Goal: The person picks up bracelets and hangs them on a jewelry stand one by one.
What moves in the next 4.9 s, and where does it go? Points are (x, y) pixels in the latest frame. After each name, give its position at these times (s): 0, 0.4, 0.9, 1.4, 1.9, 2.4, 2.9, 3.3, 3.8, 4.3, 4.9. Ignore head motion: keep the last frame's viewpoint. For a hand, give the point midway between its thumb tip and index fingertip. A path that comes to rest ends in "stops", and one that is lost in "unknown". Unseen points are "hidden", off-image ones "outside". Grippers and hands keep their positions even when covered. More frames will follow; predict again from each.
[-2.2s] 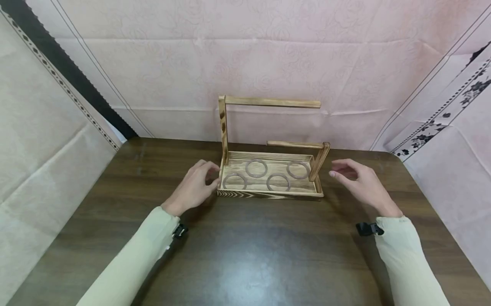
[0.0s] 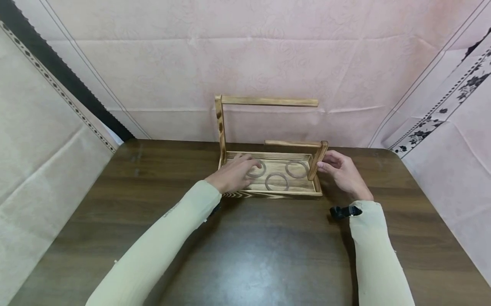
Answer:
left hand: (257, 175) (267, 173) (280, 171) (291, 170) (299, 170) (305, 173) (301, 175) (302, 179) (296, 180) (294, 180) (300, 176)

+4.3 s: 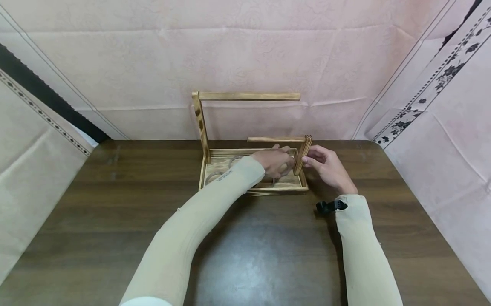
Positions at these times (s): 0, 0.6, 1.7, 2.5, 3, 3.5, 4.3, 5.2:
pale translucent bangle bracelet: (283, 167) (282, 167) (280, 170) (277, 167) (269, 166) (262, 161) (252, 152) (256, 147)
left hand: (280, 176) (285, 172) (285, 176) (283, 170) (276, 170) (267, 165) (257, 154) (261, 150)

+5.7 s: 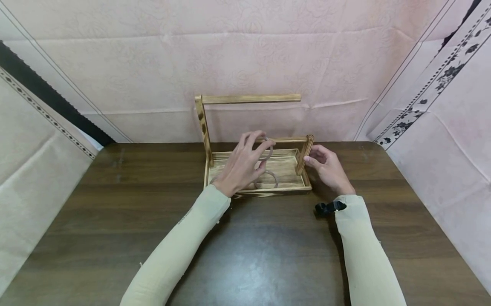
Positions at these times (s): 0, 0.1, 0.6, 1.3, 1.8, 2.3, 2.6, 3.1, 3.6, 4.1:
pale translucent bangle bracelet: (262, 149) (263, 149) (266, 149) (272, 148) (274, 148) (277, 147) (278, 148) (282, 148) stops
left hand: (268, 151) (269, 151) (271, 151) (277, 151) (279, 152) (280, 151) (282, 151) (285, 151) stops

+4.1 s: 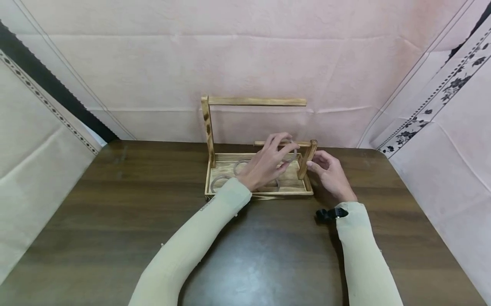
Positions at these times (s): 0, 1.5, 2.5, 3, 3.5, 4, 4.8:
left hand: (292, 155) (296, 153) (287, 155) (286, 161) (281, 174) (274, 182) (274, 184)

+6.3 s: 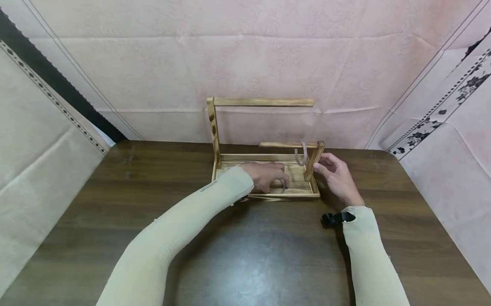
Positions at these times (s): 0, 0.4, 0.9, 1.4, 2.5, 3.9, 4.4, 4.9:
pale translucent bangle bracelet: (274, 184) (274, 183) (274, 182) (275, 181) (275, 176) (269, 167) (265, 166) (260, 162)
left hand: (274, 189) (273, 189) (275, 188) (278, 184) (280, 179) (272, 170) (268, 169) (263, 166)

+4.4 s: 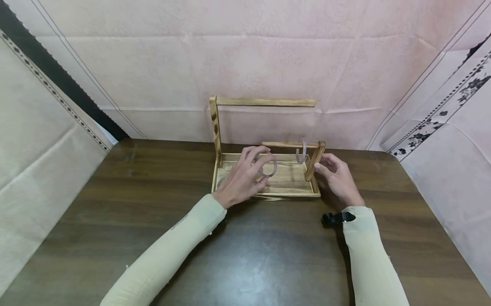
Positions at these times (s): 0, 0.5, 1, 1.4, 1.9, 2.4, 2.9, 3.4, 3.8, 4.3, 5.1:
pale translucent bangle bracelet: (266, 165) (262, 161) (262, 157) (263, 156) (266, 155) (269, 153) (272, 152) (276, 152) (278, 151) (281, 151) (285, 150)
left hand: (269, 168) (264, 165) (265, 161) (266, 159) (269, 157) (271, 155) (275, 154) (279, 155) (281, 154) (282, 154) (286, 154)

